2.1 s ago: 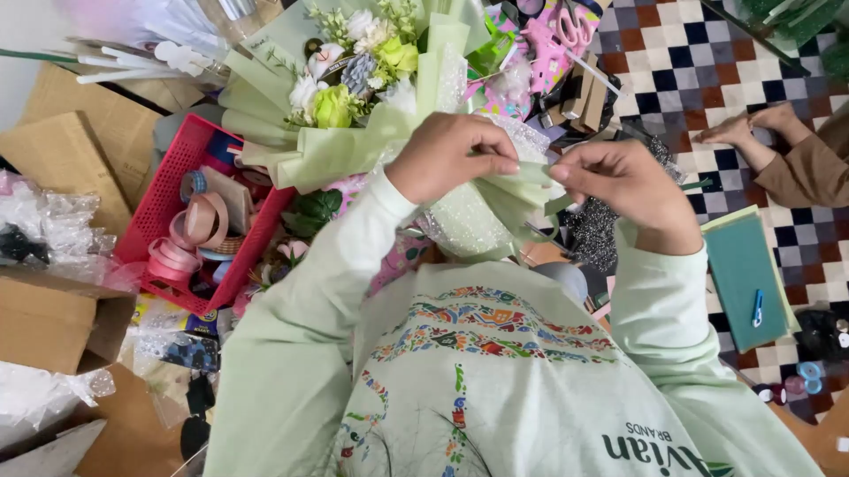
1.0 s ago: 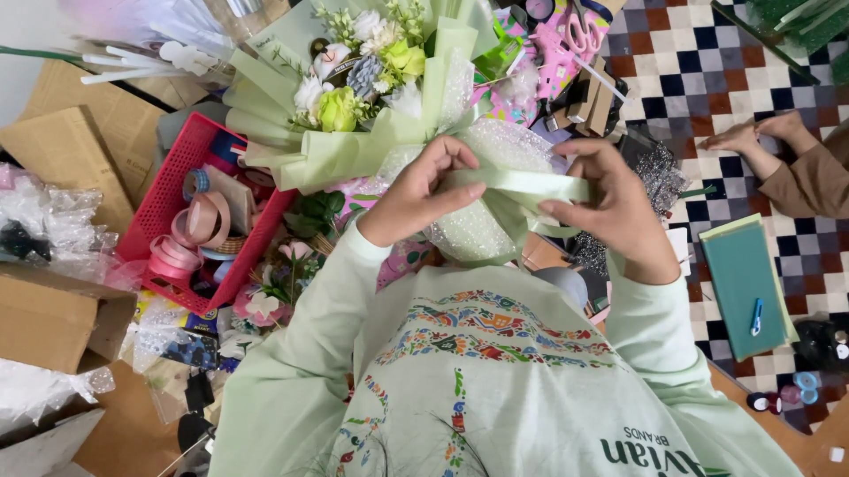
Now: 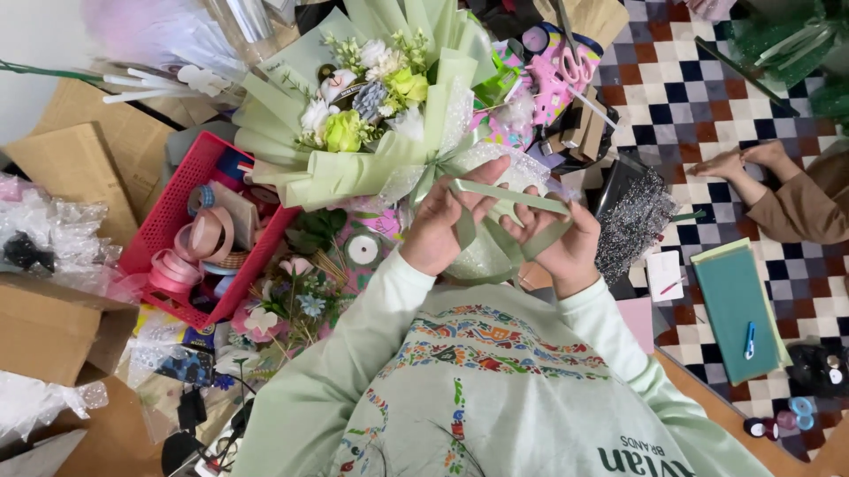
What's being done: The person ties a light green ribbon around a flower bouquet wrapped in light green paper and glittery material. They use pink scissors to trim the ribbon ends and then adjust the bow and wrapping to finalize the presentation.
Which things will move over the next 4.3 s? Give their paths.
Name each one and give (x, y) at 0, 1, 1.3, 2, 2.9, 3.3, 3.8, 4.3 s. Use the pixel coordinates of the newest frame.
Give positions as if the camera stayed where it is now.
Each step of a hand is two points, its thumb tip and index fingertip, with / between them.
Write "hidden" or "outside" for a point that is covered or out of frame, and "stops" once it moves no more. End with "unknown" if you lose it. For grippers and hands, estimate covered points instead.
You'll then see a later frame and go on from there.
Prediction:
light green satin ribbon: (511, 197) (497, 207) (500, 215) (490, 231) (486, 221) stops
left hand: (458, 195)/(469, 194) (455, 184)/(466, 169) (483, 217)/(489, 200) (492, 225)/(487, 223) (483, 214)/(472, 218) (479, 209)/(474, 213) (479, 213)/(473, 219) (482, 218)/(475, 226)
right hand: (573, 204)/(567, 220) (546, 195)/(544, 179) (522, 211)/(511, 197) (503, 212)/(501, 212) (492, 225)/(490, 222) (488, 234)/(495, 221) (511, 209)/(513, 185) (510, 215)/(498, 204)

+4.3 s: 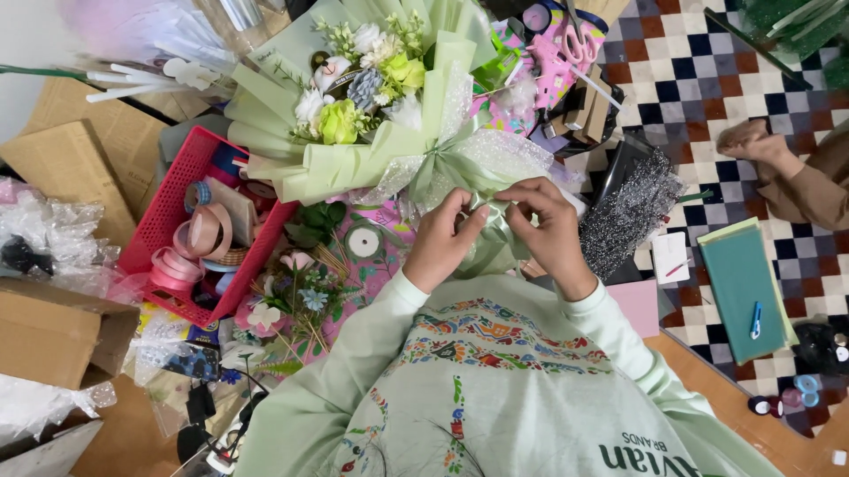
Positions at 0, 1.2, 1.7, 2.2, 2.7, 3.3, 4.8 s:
light green satin ribbon: (490, 212) (485, 217) (484, 218) (482, 208) (494, 215) (505, 219) (516, 208)
left hand: (482, 209)/(475, 218) (473, 199)/(464, 203) (448, 196)/(446, 201) (411, 187)/(420, 188) (427, 189)/(429, 191) (445, 234)/(436, 190) (519, 214)/(516, 205)
right hand: (511, 205)/(499, 194) (496, 219)/(493, 220) (528, 208)/(528, 210) (539, 210)/(541, 209) (552, 198)/(554, 200) (550, 181)/(552, 178) (524, 186)/(541, 154)

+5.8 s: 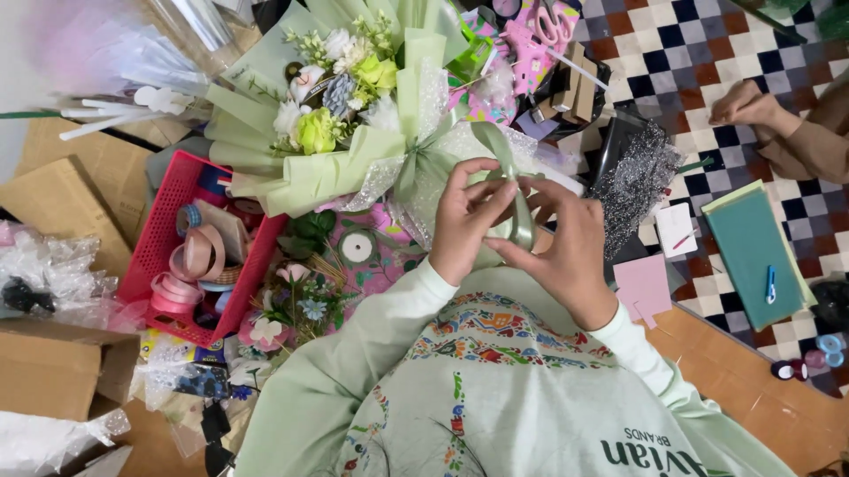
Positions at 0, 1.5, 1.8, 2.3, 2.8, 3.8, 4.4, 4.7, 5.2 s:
light green satin ribbon: (512, 183) (558, 195) (583, 166) (646, 151) (666, 109) (450, 157) (508, 162) (498, 135) (438, 150)
left hand: (514, 187)/(497, 164) (552, 222)/(538, 235) (531, 213)/(530, 235) (478, 241)/(488, 253) (494, 191)/(495, 161) (424, 140)/(414, 104) (509, 137)/(511, 147) (488, 87)/(507, 100) (394, 114)/(407, 118)
right hand: (482, 241)/(530, 177) (581, 189)/(566, 199) (604, 150)/(593, 165) (710, 103)/(705, 130) (737, 85)/(736, 109) (480, 221)/(471, 216) (539, 201)/(515, 130) (448, 177)/(433, 169) (504, 180)/(507, 189)

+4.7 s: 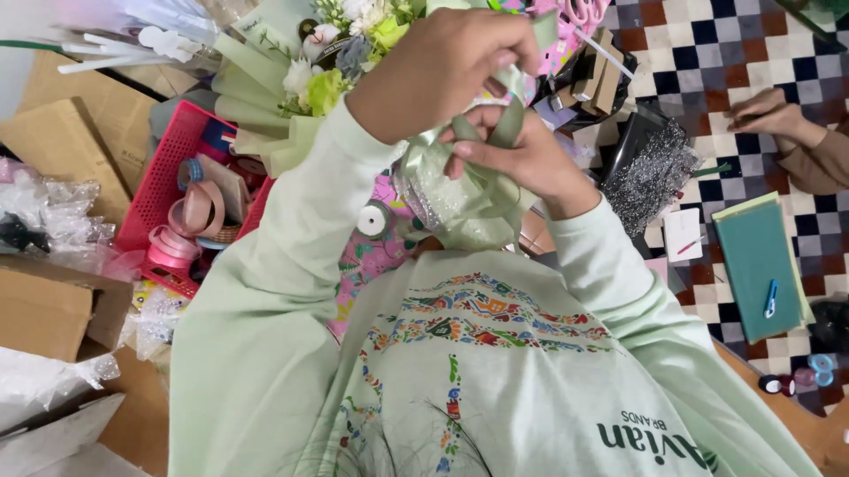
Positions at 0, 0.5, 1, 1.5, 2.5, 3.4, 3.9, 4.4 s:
light green satin ribbon: (511, 109) (448, 125) (463, 116) (441, 98) (401, 190) (432, 217) (436, 222) (449, 159)
pink-handled scissors: (584, 11) (584, 11) (584, 11) outside (551, 228) (512, 155) (513, 153) (556, 125)
left hand: (506, 54)/(524, 69) (405, 81)/(419, 87) (430, 108)/(425, 84) (423, 89)/(426, 79) (375, 188)/(380, 182) (404, 239)/(405, 226) (393, 253)/(409, 243) (416, 182)/(454, 169)
right hand: (454, 150)/(440, 140) (513, 162)/(515, 173) (518, 152)/(519, 148) outside (576, 254)/(536, 242) (488, 169)/(510, 154) (488, 157)/(511, 150) (516, 161)/(538, 126)

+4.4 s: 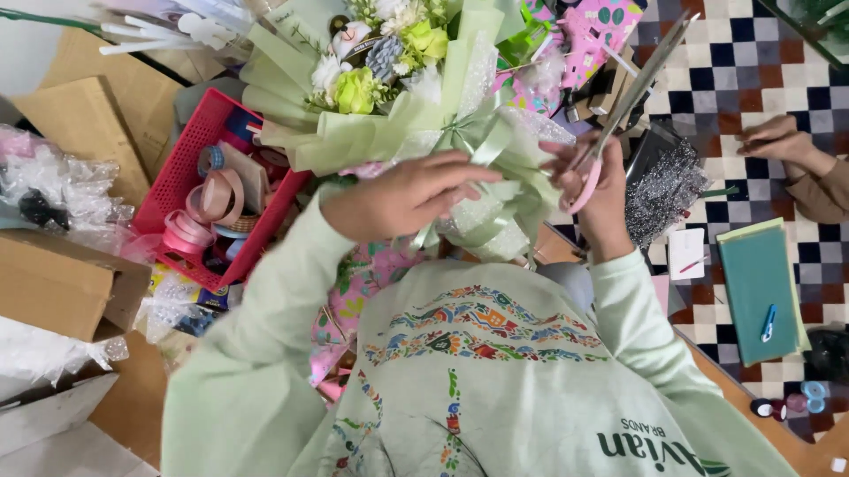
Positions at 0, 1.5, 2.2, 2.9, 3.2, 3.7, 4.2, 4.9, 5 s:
light green satin ribbon: (488, 166) (544, 197) (532, 167) (517, 177) (512, 186) (507, 184) stops
pink-handled scissors: (604, 139) (596, 152) (622, 259) (566, 238) (565, 236) (561, 233) stops
left hand: (458, 188)/(499, 177) (568, 192)/(555, 104) (526, 157)/(535, 152) (519, 175)/(525, 183) (520, 187)/(526, 194) (514, 185)/(523, 191) stops
right hand: (553, 172)/(577, 138) (568, 172)/(565, 160) (625, 273)/(582, 258) (562, 240)/(525, 249) (561, 239)/(526, 244) (554, 236)/(529, 245) (561, 240)/(524, 251) (555, 240)/(525, 252) (554, 239)/(526, 251)

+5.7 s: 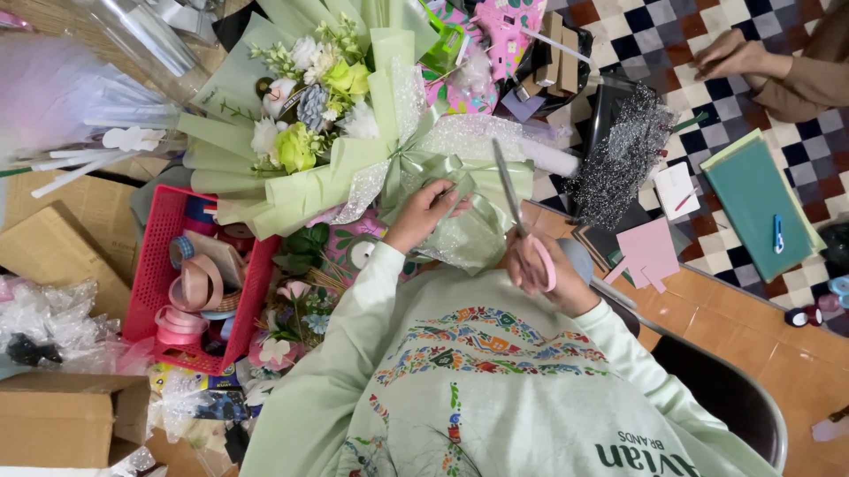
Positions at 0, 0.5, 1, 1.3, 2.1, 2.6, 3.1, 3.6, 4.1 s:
light green satin ribbon: (454, 186) (455, 188) (452, 175) (454, 152) (457, 137) (425, 94) (425, 59) (448, 49) (503, 106)
pink-handled scissors: (523, 232) (508, 185) (542, 208) (585, 200) (596, 200) (544, 15) outside outside outside
left hand: (456, 193)/(462, 194) (463, 214)/(459, 194) (429, 190)/(422, 177) (434, 141)/(428, 127) (461, 105)/(448, 90) (423, 99)/(404, 76) (422, 61)/(410, 38) (446, 57)/(439, 39) (496, 108)/(499, 96)
right hand: (523, 233)/(507, 247) (479, 205)/(503, 188) (508, 223)/(533, 206) (544, 213)/(569, 201) (581, 203)/(599, 207) (527, 23)/(550, 18) outside outside (512, 84)/(518, 69)

